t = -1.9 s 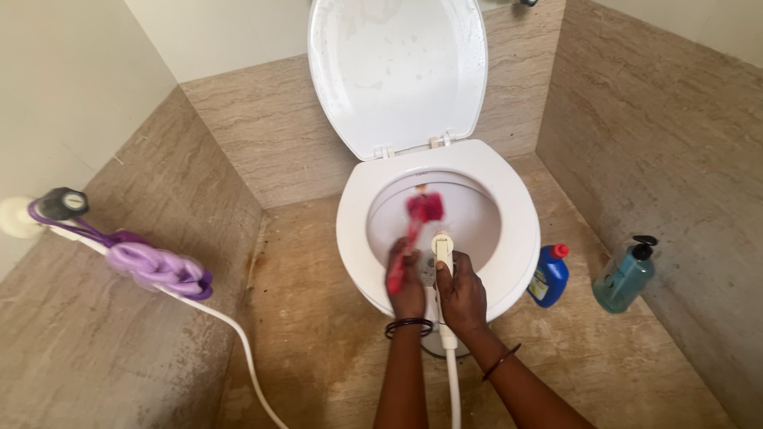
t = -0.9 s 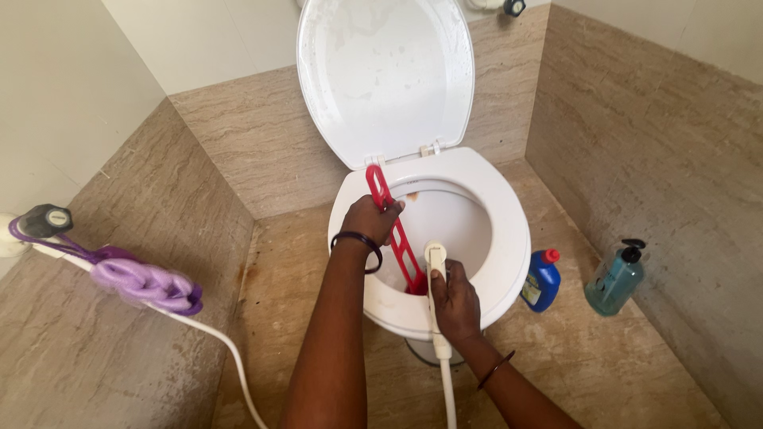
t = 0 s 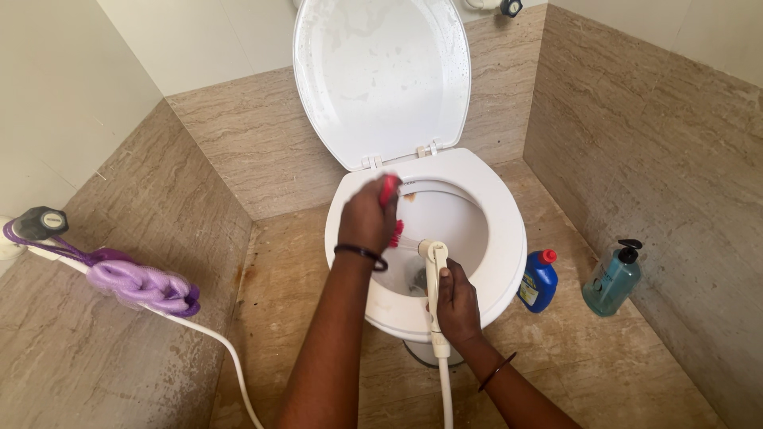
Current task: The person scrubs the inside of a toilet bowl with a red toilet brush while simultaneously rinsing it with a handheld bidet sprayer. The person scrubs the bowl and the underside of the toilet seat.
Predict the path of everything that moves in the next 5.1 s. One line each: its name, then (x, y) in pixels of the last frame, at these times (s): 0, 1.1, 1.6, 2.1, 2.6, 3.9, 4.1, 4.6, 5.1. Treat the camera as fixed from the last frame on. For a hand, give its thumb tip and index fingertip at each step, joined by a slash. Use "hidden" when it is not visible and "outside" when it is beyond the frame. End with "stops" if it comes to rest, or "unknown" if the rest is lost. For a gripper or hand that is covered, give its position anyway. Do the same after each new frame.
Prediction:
red toilet brush: (392, 214) (388, 231) (404, 252) (400, 277) (365, 264) (399, 261) (394, 262) (396, 269) (423, 290)
white handheld bidet sprayer with hose: (435, 282) (437, 281) (436, 278) (433, 279) (432, 279) (413, 309) (420, 299) (444, 284) (442, 281)
left hand: (395, 192)/(396, 181) (374, 201)/(386, 195) (345, 256)/(359, 250) (352, 260)/(371, 260) (317, 312)/(334, 291) (362, 279)/(376, 269) (361, 279)/(373, 269) (354, 282)/(368, 269) (435, 341)/(422, 314)
right hand: (444, 268)/(438, 259) (445, 268)/(441, 259) (438, 266)/(441, 260) (424, 274)/(438, 269) (423, 276)/(437, 271) (398, 300)/(409, 293) (414, 291)/(422, 283) (429, 285)/(436, 268) (427, 283)/(430, 265)

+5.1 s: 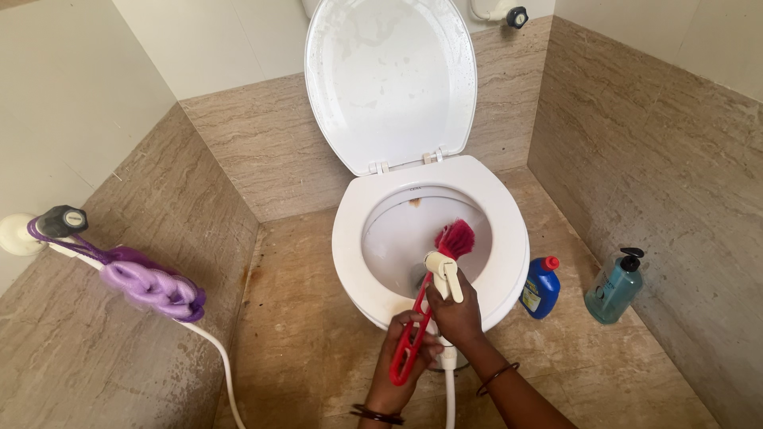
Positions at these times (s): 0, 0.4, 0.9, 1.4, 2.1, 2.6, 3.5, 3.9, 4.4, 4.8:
red toilet brush: (426, 293) (411, 291) (401, 249) (390, 234) (441, 210) (458, 217) (421, 188) (462, 216) (417, 215) (457, 219)
left hand: (437, 344)/(425, 317) (431, 337)/(414, 310) (373, 343)/(364, 306) (375, 307)/(359, 284) (417, 283)/(403, 256) (418, 289)/(408, 281) (417, 284)/(393, 261) (428, 284)/(412, 265) (404, 282)/(398, 278) (413, 286)/(411, 278)
right hand: (429, 287)/(433, 269) (423, 286)/(433, 267) (422, 287)/(434, 272) (420, 289)/(435, 274) (419, 288)/(431, 272) (420, 289)/(432, 272) (427, 273)/(461, 238) (430, 274)/(453, 243) (427, 274)/(448, 246) (425, 276)/(444, 245)

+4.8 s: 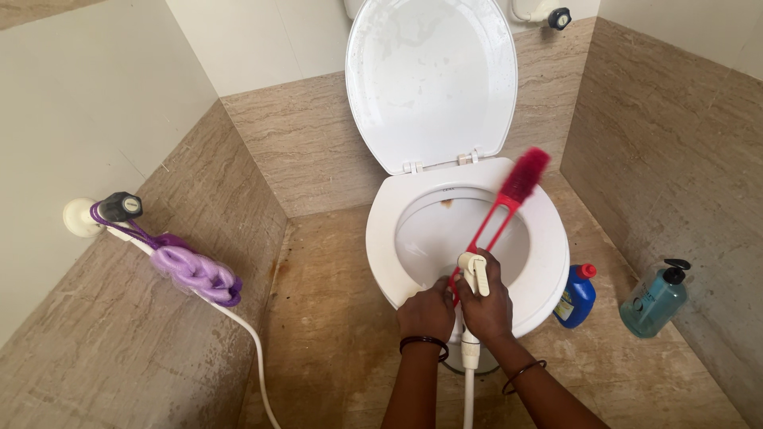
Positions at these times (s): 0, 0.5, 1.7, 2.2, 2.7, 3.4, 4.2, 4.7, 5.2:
red toilet brush: (495, 224) (488, 219) (479, 217) (453, 214) (460, 218) (489, 221) (502, 221) (428, 204) (429, 213)
white handheld bidet sprayer with hose: (473, 286) (472, 287) (471, 288) (469, 287) (482, 284) (480, 274) (490, 277) stops
left hand: (447, 289)/(445, 280) (448, 287)/(444, 284) (447, 285)/(439, 271) (440, 285)/(428, 266) (466, 290)/(427, 267) (488, 298)/(433, 276) (468, 291)/(440, 303) (440, 278)/(426, 294) (442, 288)/(423, 286)
right hand: (460, 280)/(481, 250) (458, 279)/(480, 251) (456, 282)/(477, 251) (454, 283)/(475, 254) (474, 279)/(490, 247) (529, 246)/(474, 246) (489, 269)/(482, 257) (501, 280)/(498, 260) (492, 282)/(491, 260)

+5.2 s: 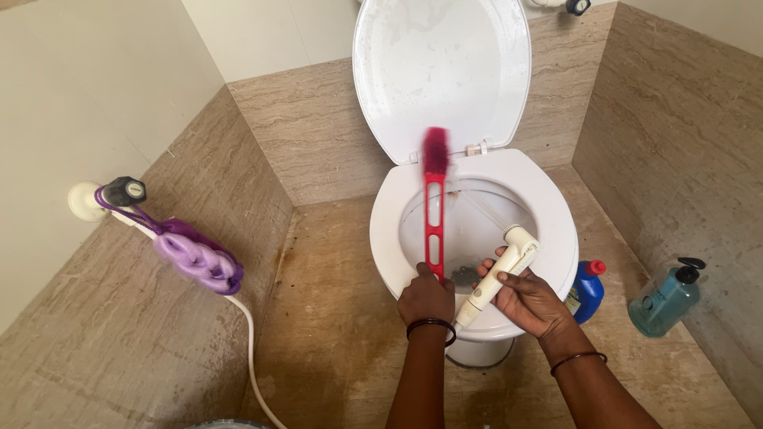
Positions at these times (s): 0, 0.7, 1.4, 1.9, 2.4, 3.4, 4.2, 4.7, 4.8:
red toilet brush: (435, 205) (475, 217) (411, 228) (433, 220) (489, 215) (476, 211) (479, 212) (480, 211) (465, 208)
white handheld bidet sprayer with hose: (500, 273) (496, 272) (489, 277) (493, 269) (494, 269) (498, 277) (521, 265) stops
left hand: (447, 281)/(428, 278) (450, 301)/(428, 268) (444, 289)/(402, 271) (449, 300)/(419, 265) (459, 294)/(437, 261) (456, 288)/(432, 267) (451, 289)/(432, 275) (451, 287)/(432, 269) (449, 284)/(428, 271)
right hand: (498, 275)/(497, 253) (495, 276)/(491, 254) (491, 276)/(477, 255) (500, 269)/(488, 245) (505, 271)/(489, 248) (518, 260)/(497, 254) (532, 259)/(536, 243) (525, 267)/(532, 244) (521, 267)/(527, 244)

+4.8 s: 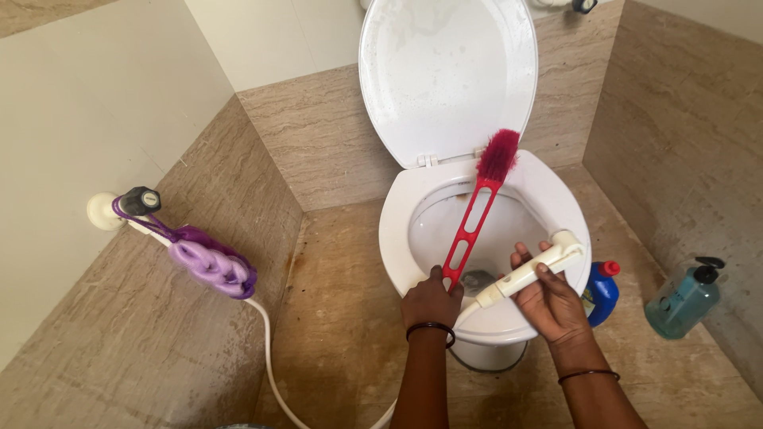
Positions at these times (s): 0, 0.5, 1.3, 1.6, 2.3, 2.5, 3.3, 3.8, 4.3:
red toilet brush: (478, 210) (465, 208) (501, 216) (503, 212) (555, 232) (529, 219) (509, 221) (512, 207) (515, 203)
white handheld bidet sprayer with hose: (532, 269) (518, 279) (483, 274) (470, 265) (456, 259) (459, 255) (465, 255) (468, 255) (497, 257)
left hand: (462, 286)/(441, 273) (459, 283)/(430, 267) (488, 326)/(470, 295) (481, 312)/(469, 292) (470, 293)/(458, 288) (471, 288)/(455, 283) (480, 284)/(460, 270) (477, 284)/(459, 270) (498, 279)/(480, 265)
right hand: (537, 269)/(542, 245) (541, 257)/(522, 251) (505, 261)/(504, 255) (507, 256)/(491, 264) (507, 278)/(537, 238) (497, 272)/(537, 242) (499, 268)/(511, 248) (537, 275)/(539, 242) (539, 274)/(544, 239)

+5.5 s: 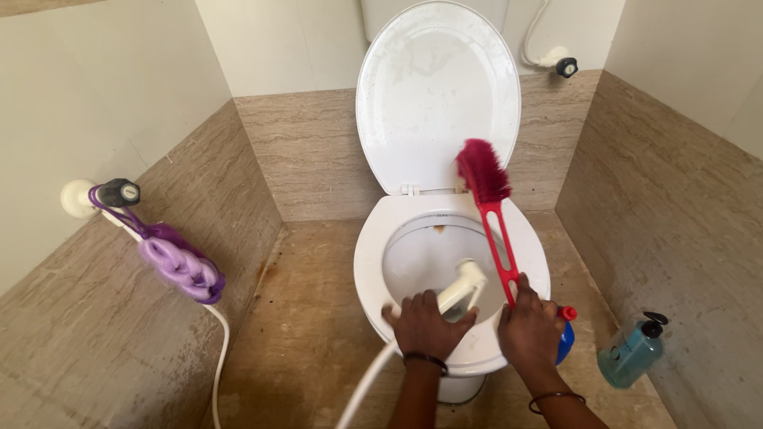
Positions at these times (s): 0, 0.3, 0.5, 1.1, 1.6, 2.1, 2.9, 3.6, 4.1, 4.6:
red toilet brush: (497, 235) (493, 236) (515, 237) (502, 225) (507, 234) (507, 243) (496, 235) (467, 220) (448, 143) (440, 204)
white handheld bidet sprayer with hose: (455, 292) (472, 301) (471, 301) (485, 312) (483, 314) (483, 314) (482, 314) (449, 284) stops
left hand: (478, 314)/(434, 303) (493, 324)/(452, 320) (488, 320)/(451, 317) (491, 328)/(456, 324) (494, 329)/(456, 327) (492, 329)/(456, 327) (492, 331)/(456, 329) (457, 303)/(427, 305) stops
right hand: (504, 308)/(525, 275) (505, 309)/(524, 278) (509, 315)/(533, 288) (530, 290)/(543, 265) (531, 267)/(536, 274) (530, 281)/(520, 280) (507, 279)/(521, 270) (493, 281)/(510, 265) (466, 194)/(479, 199) (490, 245)/(497, 224)

